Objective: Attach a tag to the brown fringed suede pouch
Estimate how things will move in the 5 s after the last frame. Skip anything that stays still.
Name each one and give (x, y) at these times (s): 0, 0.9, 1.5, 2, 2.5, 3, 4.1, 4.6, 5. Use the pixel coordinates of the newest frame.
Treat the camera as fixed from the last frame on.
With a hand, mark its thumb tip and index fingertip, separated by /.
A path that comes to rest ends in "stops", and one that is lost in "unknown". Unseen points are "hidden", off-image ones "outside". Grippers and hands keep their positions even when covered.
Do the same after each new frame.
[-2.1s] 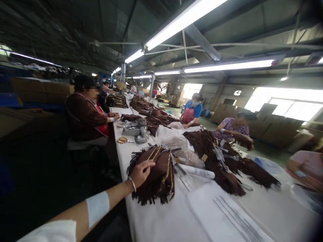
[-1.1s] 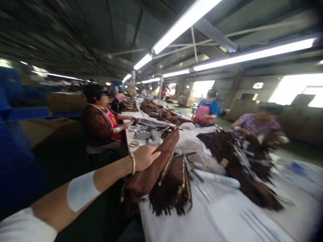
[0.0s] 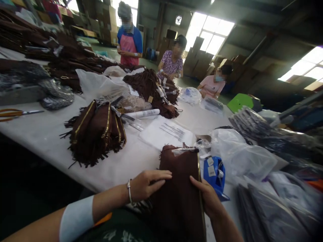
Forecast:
brown fringed suede pouch: (179, 192) (153, 191) (156, 193) (163, 176) (170, 185) (184, 151) (165, 174) (163, 176) (161, 176)
left hand: (163, 184)/(172, 177) (147, 165)/(147, 167) (113, 180)/(119, 169) (153, 159)/(153, 132) (149, 164)/(163, 149) (157, 126)/(167, 120) (134, 170)/(131, 172) (141, 161)/(138, 161) (139, 162)/(136, 162)
right hand: (191, 178)/(184, 174) (166, 171)/(161, 170) (173, 176)/(167, 175) (177, 172)/(172, 168) (179, 180)/(174, 180) (188, 145)/(183, 141) (152, 183)/(152, 171) (136, 177)/(134, 176) (138, 179)/(134, 187)

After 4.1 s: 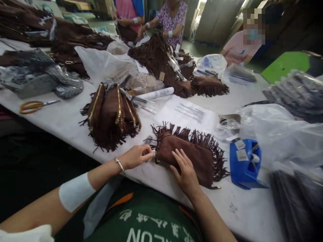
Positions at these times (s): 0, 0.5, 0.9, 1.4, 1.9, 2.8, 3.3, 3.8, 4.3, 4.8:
brown fringed suede pouch: (188, 159) (187, 161) (184, 161) (183, 159) (185, 163) (184, 166) (183, 164) stops
left hand: (153, 154)/(150, 157) (159, 146)/(156, 146) (157, 147)/(154, 146) (144, 159)/(142, 158) (151, 163)/(146, 164) (148, 172)/(149, 170) (152, 171)/(151, 177) (156, 165)/(152, 170) (153, 168)/(153, 168) (152, 171)/(151, 170)
right hand: (174, 167)/(172, 155) (156, 162)/(154, 160) (158, 164)/(155, 171) (165, 174)/(164, 171) (163, 180)/(159, 174) (158, 186)/(158, 172) (158, 176)/(158, 172) (155, 175)/(157, 169) (157, 173)/(157, 166) (157, 173)/(157, 163)

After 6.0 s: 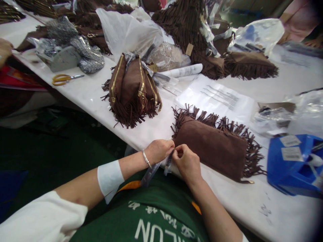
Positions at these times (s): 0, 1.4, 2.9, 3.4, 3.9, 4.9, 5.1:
brown fringed suede pouch: (213, 148) (215, 150) (210, 141) (209, 139) (219, 145) (222, 144) (222, 144)
left hand: (173, 149)/(173, 149) (167, 144)/(168, 143) (182, 149)/(188, 152) (185, 127)/(186, 129) (194, 130)/(201, 123) (185, 153)/(196, 141) (187, 152)/(204, 140)
right hand: (177, 152)/(176, 152) (180, 157)/(180, 151) (198, 147)/(195, 140) (197, 148)/(195, 142) (193, 155)/(187, 148) (205, 148)/(208, 154) (209, 147)/(212, 145)

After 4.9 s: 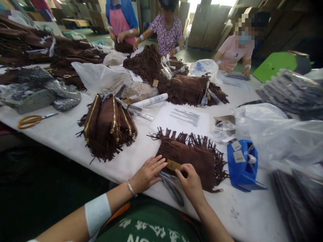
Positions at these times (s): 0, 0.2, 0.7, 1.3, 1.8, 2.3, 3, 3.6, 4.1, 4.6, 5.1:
brown fringed suede pouch: (188, 163) (188, 163) (184, 159) (182, 165) (181, 169) (178, 167) (177, 164) (177, 166) (181, 171) (182, 171) (181, 167)
left hand: (161, 177)/(167, 164) (163, 176)/(173, 162) (174, 171)/(182, 166) (169, 176)/(182, 174) (174, 186)/(183, 182) (174, 187)/(183, 184) (165, 185)/(183, 182) (172, 188)/(185, 185) (162, 177)/(165, 165) (164, 134)/(165, 143) (182, 129)/(184, 140)
right hand: (176, 169)/(179, 173) (179, 168)/(181, 164) (211, 184)/(212, 177) (229, 194)/(203, 184) (224, 176)/(214, 160) (226, 182)/(212, 170) (224, 213)/(224, 206) (226, 210)/(227, 201) (206, 193)/(204, 181) (209, 151)/(200, 156) (201, 138)/(191, 143)

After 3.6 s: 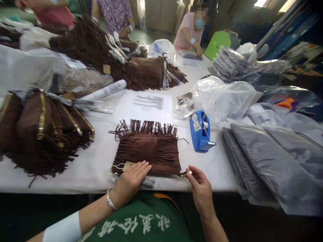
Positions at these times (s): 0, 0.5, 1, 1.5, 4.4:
brown fringed suede pouch: (148, 153) (151, 156) (153, 156) (151, 152) (136, 147)
left hand: (139, 175)/(152, 168) (121, 169)/(126, 157) (123, 124)/(128, 134) (141, 115)/(146, 126) (140, 114)/(138, 116)
right hand: (189, 174)/(190, 167) (172, 167)/(171, 158) (172, 129)/(164, 136) (163, 119)/(155, 127) (151, 108)/(152, 108)

